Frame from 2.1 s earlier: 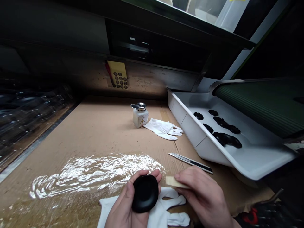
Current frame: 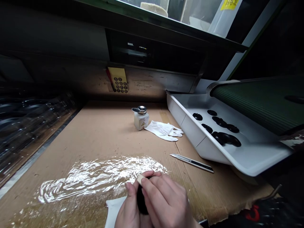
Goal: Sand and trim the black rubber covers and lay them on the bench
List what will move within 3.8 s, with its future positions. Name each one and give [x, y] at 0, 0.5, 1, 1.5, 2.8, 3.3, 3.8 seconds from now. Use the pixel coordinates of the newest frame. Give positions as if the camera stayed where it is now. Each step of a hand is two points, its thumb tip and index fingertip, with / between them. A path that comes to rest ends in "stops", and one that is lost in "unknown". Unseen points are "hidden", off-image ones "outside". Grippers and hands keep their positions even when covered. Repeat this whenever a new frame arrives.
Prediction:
black oval rubber cover: [142, 199] [146, 193] [149, 187] [148, 188] [150, 193] [150, 195] [151, 197]
beige half-round sanding pad: [142, 181] [141, 184] [142, 202] [153, 196] [163, 190] [181, 170] [204, 181]
right hand: [148, 190]/[143, 180] [143, 196]/[137, 190] [146, 206]/[142, 204] [153, 203]/[146, 195] [171, 197]/[164, 189] [183, 172]/[177, 168] [168, 200]/[166, 174]

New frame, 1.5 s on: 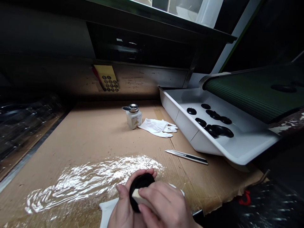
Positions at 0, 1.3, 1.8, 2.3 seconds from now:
black oval rubber cover: [140, 188] [142, 192] [143, 194] [143, 197]
beige half-round sanding pad: [141, 198] [153, 189] [173, 166] [195, 175]
right hand: [143, 204]/[137, 195] [163, 194]/[156, 187] [176, 168]/[170, 164] [161, 197]/[158, 172]

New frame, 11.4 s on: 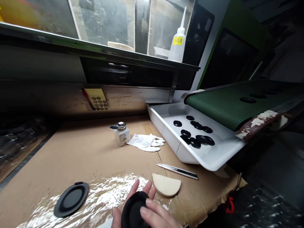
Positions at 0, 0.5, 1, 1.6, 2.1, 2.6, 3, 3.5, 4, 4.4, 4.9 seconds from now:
beige half-round sanding pad: [166, 185] [170, 178] [150, 201] outside outside [144, 207] [136, 217] [150, 195] [131, 201] [156, 167] [160, 193]
silver and black utility knife: [178, 171] [178, 171] [178, 171] [178, 171] [178, 171] [178, 171] [178, 171] [178, 171] [178, 171] [178, 171] [165, 169]

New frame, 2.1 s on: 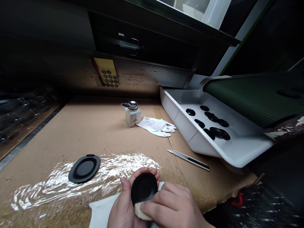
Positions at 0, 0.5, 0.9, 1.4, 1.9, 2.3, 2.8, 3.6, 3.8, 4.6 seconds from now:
black oval rubber cover: [144, 189] [142, 189] [143, 185] [145, 188] [142, 190] [144, 190] [143, 187] [137, 185] stops
beige half-round sanding pad: [143, 211] [151, 185] [143, 192] [159, 177] [141, 179] [170, 152] [178, 179] stops
silver and black utility knife: [189, 160] [189, 160] [189, 160] [189, 160] [189, 160] [189, 160] [177, 154] [142, 183] [141, 183] [139, 184]
left hand: [127, 173]/[147, 170] [126, 174]/[146, 169] [126, 173]/[144, 168] [129, 172]/[146, 169] [129, 173]/[146, 167] [131, 174]/[143, 166] [137, 178]/[139, 163] [131, 181]/[135, 164] stops
right hand: [150, 209]/[142, 205] [161, 189]/[154, 176] [150, 199]/[143, 188] [163, 187]/[154, 180] [150, 191]/[142, 179] [169, 157]/[166, 149] [180, 160]/[174, 152] [150, 189]/[143, 176] stops

